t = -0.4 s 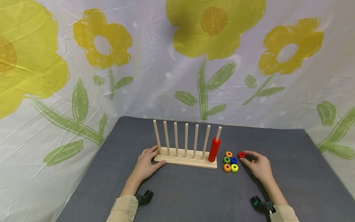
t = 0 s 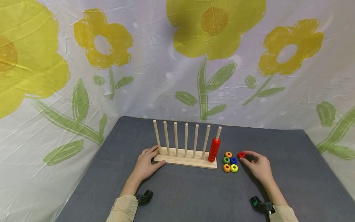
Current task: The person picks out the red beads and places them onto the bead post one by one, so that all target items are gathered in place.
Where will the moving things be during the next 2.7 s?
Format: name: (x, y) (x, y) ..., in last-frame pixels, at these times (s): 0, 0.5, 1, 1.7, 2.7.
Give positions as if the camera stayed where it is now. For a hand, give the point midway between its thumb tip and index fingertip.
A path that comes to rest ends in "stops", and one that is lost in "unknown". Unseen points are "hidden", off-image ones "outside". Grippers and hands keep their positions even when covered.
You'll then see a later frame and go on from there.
red ring-shaped bead: (241, 155) (239, 151) (237, 142) (229, 127) (220, 128)
right hand: (236, 154) (234, 151) (231, 142) (224, 128) (215, 128)

